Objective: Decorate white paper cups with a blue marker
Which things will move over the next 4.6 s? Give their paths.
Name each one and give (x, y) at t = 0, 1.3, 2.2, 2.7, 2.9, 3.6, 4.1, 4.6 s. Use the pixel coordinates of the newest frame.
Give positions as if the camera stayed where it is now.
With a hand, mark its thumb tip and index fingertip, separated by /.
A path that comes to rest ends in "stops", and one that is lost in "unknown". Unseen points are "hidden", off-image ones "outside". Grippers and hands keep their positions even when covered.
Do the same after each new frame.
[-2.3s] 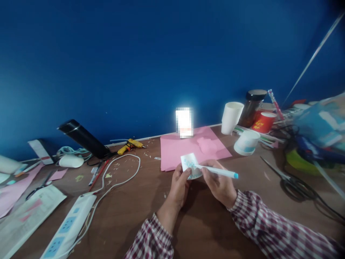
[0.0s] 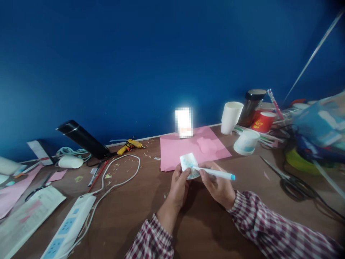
right hand: (201, 170)/(199, 169) (201, 169)/(199, 169) (201, 170)/(200, 170) (201, 170)/(200, 171) (201, 170)/(200, 172) (202, 169)/(200, 172) (203, 168)/(202, 170) (210, 161)/(205, 156)

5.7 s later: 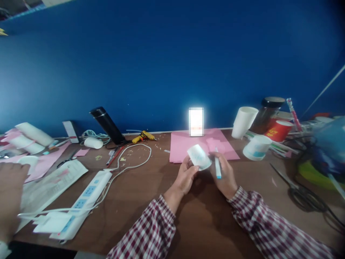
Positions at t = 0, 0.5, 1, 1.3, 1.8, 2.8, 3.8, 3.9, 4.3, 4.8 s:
white paper cup with blue drawing: (199, 158) (194, 153) (194, 153) (196, 152) (196, 156) (206, 164) (195, 154) stops
white marker with blue end: (218, 165) (215, 168) (215, 167) (215, 166) (221, 164) (226, 155) (218, 165) (219, 167) (225, 170) (222, 176)
left hand: (200, 166)/(196, 155) (194, 161)/(189, 154) (196, 161)/(189, 153) (195, 161)/(189, 155) (199, 166)/(183, 149) (197, 160)/(207, 162) (192, 158)/(195, 155) (190, 157)/(194, 155) (196, 159)/(199, 153) (195, 159)/(198, 160)
right hand: (211, 162)/(209, 155) (209, 163)/(206, 158) (205, 163)/(206, 156) (204, 163)/(207, 155) (210, 160)/(214, 149) (218, 153)/(214, 145) (203, 166)/(211, 151) (205, 165)/(211, 152) (214, 164)/(208, 160) (212, 171)/(205, 165)

